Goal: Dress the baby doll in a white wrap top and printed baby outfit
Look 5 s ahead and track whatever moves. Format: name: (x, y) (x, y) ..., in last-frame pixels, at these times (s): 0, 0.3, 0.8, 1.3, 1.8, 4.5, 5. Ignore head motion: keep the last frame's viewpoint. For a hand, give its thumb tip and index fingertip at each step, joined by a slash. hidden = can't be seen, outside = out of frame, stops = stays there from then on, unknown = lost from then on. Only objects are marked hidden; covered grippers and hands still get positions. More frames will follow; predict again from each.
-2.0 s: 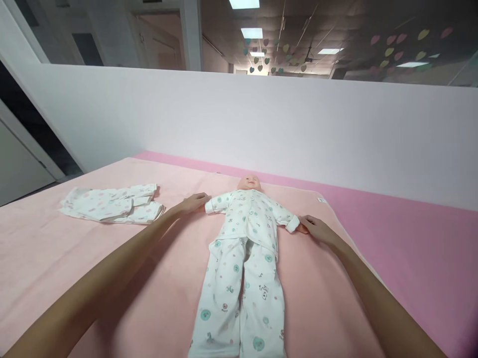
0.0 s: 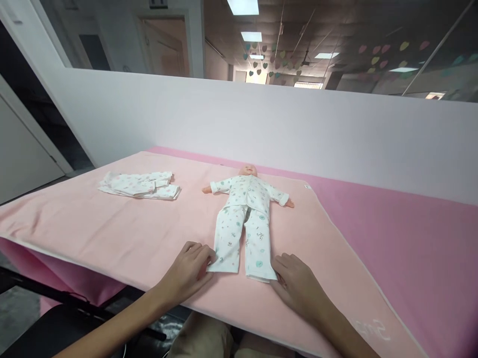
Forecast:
left hand: (208, 266)/(209, 264) (205, 270)/(204, 267) (202, 278)/(205, 276) (227, 254)/(241, 235) (228, 200)/(234, 194) (152, 306)/(164, 298) (157, 313)/(171, 304)
right hand: (277, 271)/(281, 281) (243, 281)/(251, 280) (237, 277)/(238, 278) (257, 246)/(248, 232) (274, 198)/(272, 190) (153, 339)/(173, 300) (170, 293)/(168, 295)

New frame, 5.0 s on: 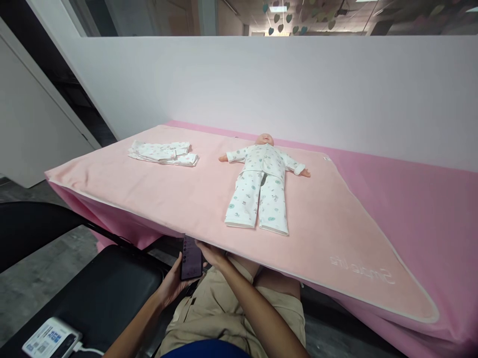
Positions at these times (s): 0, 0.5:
right hand: (196, 240)/(194, 243) (204, 232)/(199, 232)

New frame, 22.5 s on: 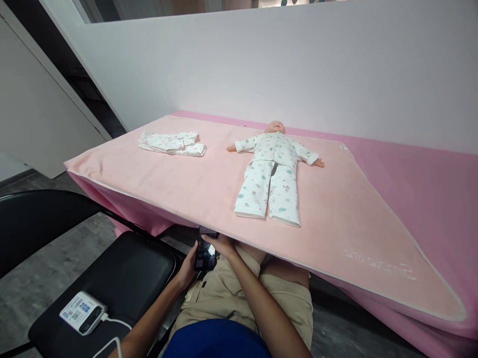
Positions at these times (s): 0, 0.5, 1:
right hand: (203, 235)/(208, 230) (211, 225)/(210, 223) unknown

